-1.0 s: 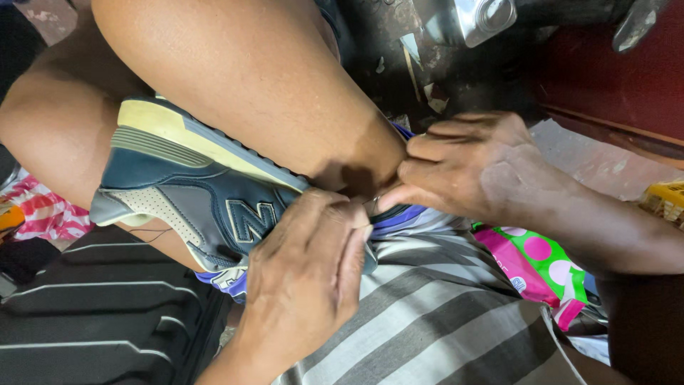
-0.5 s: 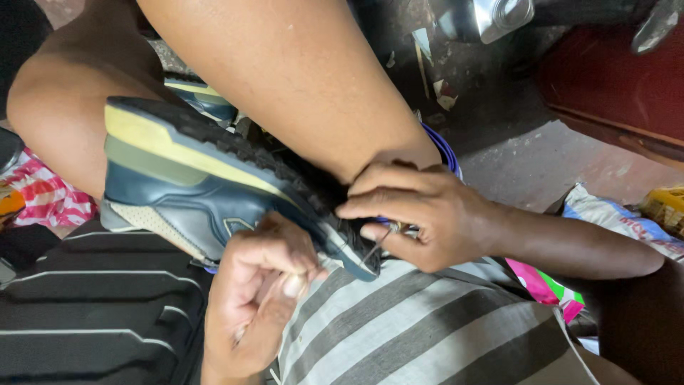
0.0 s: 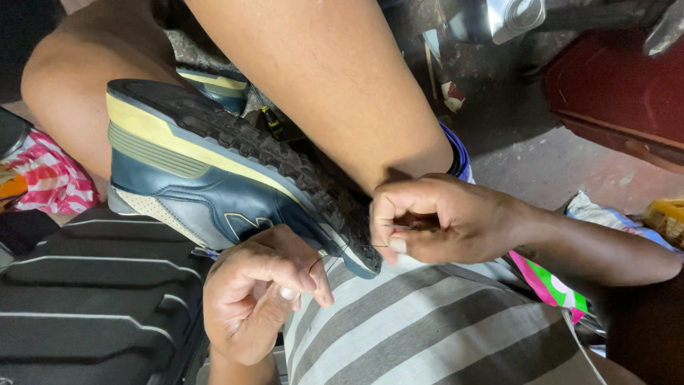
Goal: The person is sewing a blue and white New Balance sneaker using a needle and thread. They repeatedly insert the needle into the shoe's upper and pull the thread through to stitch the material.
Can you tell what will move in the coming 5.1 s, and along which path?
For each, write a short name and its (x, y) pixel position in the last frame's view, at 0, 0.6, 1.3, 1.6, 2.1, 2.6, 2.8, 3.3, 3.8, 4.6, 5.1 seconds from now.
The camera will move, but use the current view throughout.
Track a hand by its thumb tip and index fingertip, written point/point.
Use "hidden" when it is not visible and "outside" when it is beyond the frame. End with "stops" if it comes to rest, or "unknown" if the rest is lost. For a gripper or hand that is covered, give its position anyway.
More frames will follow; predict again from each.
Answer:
blue New Balance sneaker: (235, 180) (232, 170) (246, 156) (258, 169) (279, 161) (267, 162) (276, 165) (298, 149) (280, 139) (266, 168) (267, 169)
stitching awl needle: (404, 222) (384, 232) (405, 212) (453, 166) (407, 175) (404, 188) (406, 184) hidden hidden (462, 143) (425, 106)
thin black thread: (347, 249) (168, 201) (418, 149) (391, 156) (406, 157) (192, 205) (174, 189) (177, 184) (177, 175) (184, 185) (184, 185)
left hand: (296, 282)/(301, 280) (393, 256)/(381, 177) (407, 232)/(387, 137) (176, 218)/(172, 212) (175, 232)/(195, 239) (141, 203)/(108, 248) (64, 184)/(52, 204) (287, 207)/(287, 174) (301, 173)/(293, 141) (305, 215)/(296, 196) (282, 236)/(290, 223)
right hand: (398, 249)/(401, 245) (380, 246)/(369, 219) (436, 219)/(407, 183) (443, 184)/(417, 133) (376, 217)/(371, 145) (365, 224)/(360, 163) (369, 217)/(362, 159) (385, 198)/(383, 140) (343, 182)/(339, 98) (425, 159)/(430, 164) (418, 138)/(418, 161)

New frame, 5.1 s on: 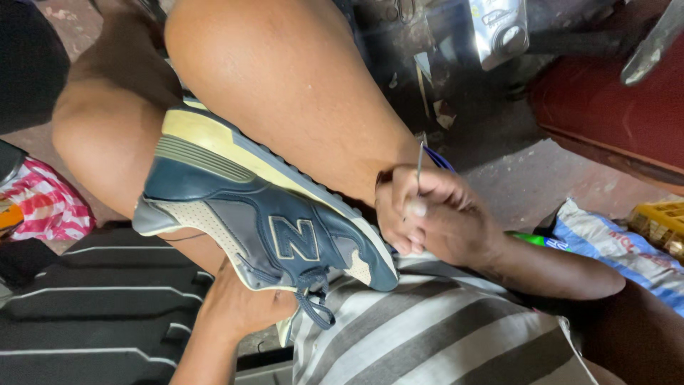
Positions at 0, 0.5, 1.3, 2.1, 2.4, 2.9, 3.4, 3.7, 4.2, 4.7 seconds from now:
blue New Balance sneaker: (267, 214) (283, 209) (221, 229) (201, 206) (185, 211) (192, 201) (201, 197) (210, 190) (278, 204) (272, 206)
stitching awl needle: (420, 171) (391, 198) (343, 198) (196, 289) (185, 298) (212, 278) (226, 274) (287, 255) (387, 239) (390, 228)
thin black thread: (187, 237) (220, 239) (307, 243) hidden hidden hidden hidden hidden hidden hidden
left hand: (284, 280)/(292, 266) (301, 281)/(284, 218) (224, 300)/(231, 234) (210, 288)/(202, 195) (197, 290)/(182, 179) (230, 276)/(210, 187) (253, 268)/(226, 199) (301, 256)/(281, 224) (376, 269)/(350, 236) (377, 273)/(352, 252)
right hand: (416, 203)/(416, 221) (372, 205)/(392, 221) (320, 226)/(319, 237) (239, 295)/(200, 290) (235, 299)/(185, 296) (267, 280)/(216, 275) (284, 277)/(232, 269) (342, 257)/(293, 245) (423, 236)/(391, 229) (421, 242)/(394, 235)

